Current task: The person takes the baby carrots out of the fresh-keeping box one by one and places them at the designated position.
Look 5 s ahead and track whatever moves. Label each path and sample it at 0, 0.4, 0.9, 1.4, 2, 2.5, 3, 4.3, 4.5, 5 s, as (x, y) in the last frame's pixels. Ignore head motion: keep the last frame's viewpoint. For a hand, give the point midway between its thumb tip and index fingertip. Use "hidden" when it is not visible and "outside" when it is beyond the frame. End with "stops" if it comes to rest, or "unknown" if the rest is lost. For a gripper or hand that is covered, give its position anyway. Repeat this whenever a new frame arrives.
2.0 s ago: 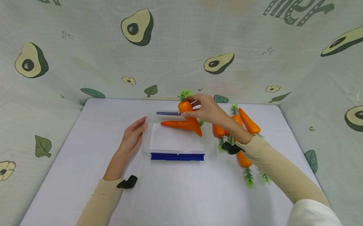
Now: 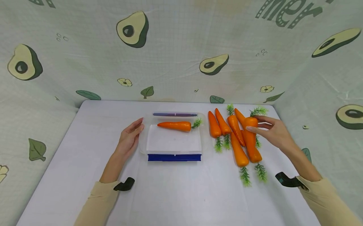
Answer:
orange toy carrot with green leaves: (251, 137) (258, 142) (260, 149) (260, 151) (258, 151) (259, 153) (263, 151) stops
right hand: (254, 123) (265, 131) (269, 138) (271, 141) (268, 142) (272, 144) (275, 142) (248, 126) (242, 123) (224, 118)

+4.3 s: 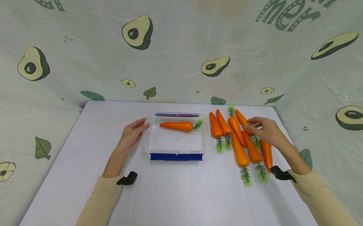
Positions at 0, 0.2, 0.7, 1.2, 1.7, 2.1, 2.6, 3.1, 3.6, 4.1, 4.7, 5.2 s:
orange toy carrot with green leaves: (178, 126) (178, 126) (178, 126) (178, 126) (178, 126) (178, 126) (177, 126) (177, 128) (177, 127) (180, 123) (190, 117) (204, 115)
right hand: (249, 126) (243, 124) (225, 118) (207, 118) (194, 121) (187, 125) (185, 129) (183, 130) (184, 130) (187, 127) (196, 123) (211, 121)

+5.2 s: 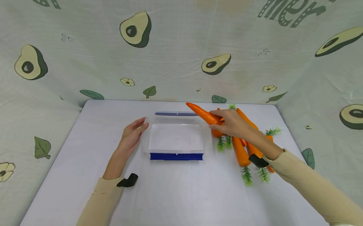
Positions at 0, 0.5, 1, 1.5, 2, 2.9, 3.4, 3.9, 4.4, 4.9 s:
orange toy carrot with green leaves: (204, 114) (219, 117) (235, 119) (251, 124) (268, 130) (286, 140) (284, 143) stops
right hand: (211, 121) (226, 123) (242, 127) (257, 132) (275, 139) (294, 151) (294, 151) (293, 152) (292, 151) (295, 149)

